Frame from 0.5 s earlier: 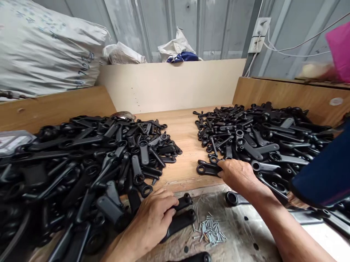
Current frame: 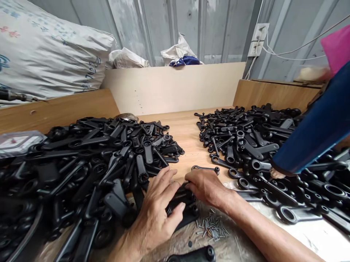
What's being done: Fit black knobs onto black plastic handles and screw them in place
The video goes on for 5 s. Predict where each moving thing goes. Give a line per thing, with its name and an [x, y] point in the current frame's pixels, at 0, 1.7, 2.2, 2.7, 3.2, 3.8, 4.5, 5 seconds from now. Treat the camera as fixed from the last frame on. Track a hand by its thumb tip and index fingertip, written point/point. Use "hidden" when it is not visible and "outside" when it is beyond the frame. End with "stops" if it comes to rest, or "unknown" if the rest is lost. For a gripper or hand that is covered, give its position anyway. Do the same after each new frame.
black plastic handle with knob: [183, 191] [182, 190] [177, 196] [177, 196] [179, 185] [178, 187] [182, 193] [180, 194]
bunch of black plastic handles: [187, 210] [188, 208] [183, 212] [183, 212] [174, 207] [185, 207] [189, 214] [186, 214]
black plastic handle with knob: [192, 255] hidden [199, 261] [196, 244] [175, 229] [184, 227] [189, 231] [186, 235]
left hand: [178, 202]/[184, 184] [183, 226]/[189, 193] [189, 243]/[188, 237] [183, 229]/[190, 227] [169, 192]/[180, 189] [186, 241]/[182, 192] [174, 226]/[187, 197] [179, 242]/[183, 195]
right hand: [191, 184]/[191, 185] [215, 199]/[208, 205] [204, 203]/[204, 210] [202, 204]/[199, 207] [210, 200]/[204, 205] [206, 197]/[202, 202] [189, 186]/[185, 186] [204, 196]/[205, 206]

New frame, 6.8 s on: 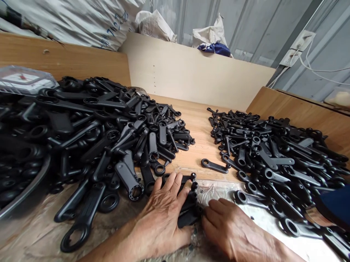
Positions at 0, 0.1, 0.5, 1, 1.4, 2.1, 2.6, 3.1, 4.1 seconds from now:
right hand: [206, 227]/[210, 236] [206, 223]/[211, 233] [200, 180]/[199, 184] [205, 183]/[199, 185] [214, 215]/[209, 233] [217, 224]/[215, 233] [217, 224]/[215, 235] [215, 224]/[215, 239] [202, 190]/[199, 193]

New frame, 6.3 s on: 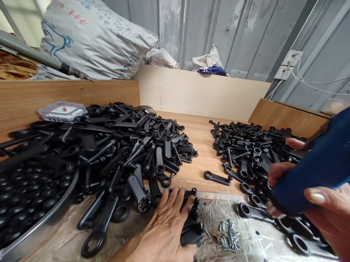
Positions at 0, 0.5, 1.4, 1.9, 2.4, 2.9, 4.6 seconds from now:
blue electric screwdriver: [317, 167] [230, 142] [234, 145] [231, 144] [224, 146] [216, 149] [208, 153]
black plastic handle with knob: [191, 235] [195, 236] [194, 234] [193, 235] [196, 238] stops
left hand: [187, 250]/[191, 199] [191, 230]/[193, 199] [196, 246]/[195, 199] [193, 241]/[193, 197] [193, 235]/[194, 200] [194, 235]/[195, 199] [199, 246]/[195, 199]
right hand: [299, 173]/[292, 140] [233, 151]/[224, 135] [232, 156]/[224, 139] [217, 162]/[219, 141] unknown

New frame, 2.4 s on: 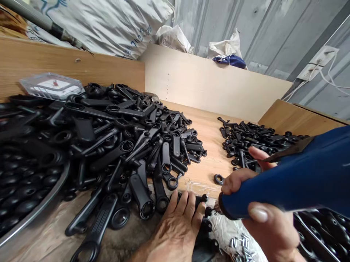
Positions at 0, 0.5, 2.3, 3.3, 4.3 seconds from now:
blue electric screwdriver: [303, 163] [294, 168] [269, 168] [307, 193] [298, 199]
left hand: [200, 246]/[202, 205] [200, 246]/[202, 204] outside/[204, 205] outside/[202, 208] outside/[205, 206]

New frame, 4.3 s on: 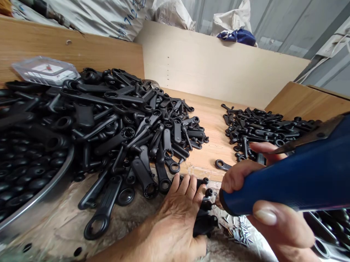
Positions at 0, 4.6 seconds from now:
blue electric screwdriver: [301, 177] outside
left hand: [208, 242]/[205, 189] [246, 201]/[247, 188]
right hand: [258, 210]/[250, 146] outside/[324, 245]

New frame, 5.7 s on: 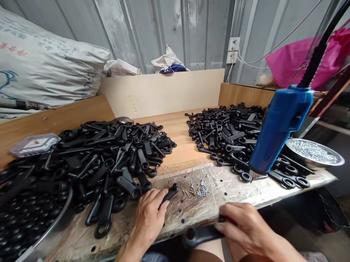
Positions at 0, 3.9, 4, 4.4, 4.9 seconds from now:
bunch of black plastic handles: [168, 194] hidden [175, 201] stops
black plastic handle with knob: [205, 234] hidden [176, 207] stops
black plastic handle with knob: hidden [224, 161] [216, 162] [191, 179] [194, 177]
right hand: [219, 221]/[226, 233] [232, 162]/[231, 167] [222, 161]/[222, 165] [191, 169]/[194, 173] unknown

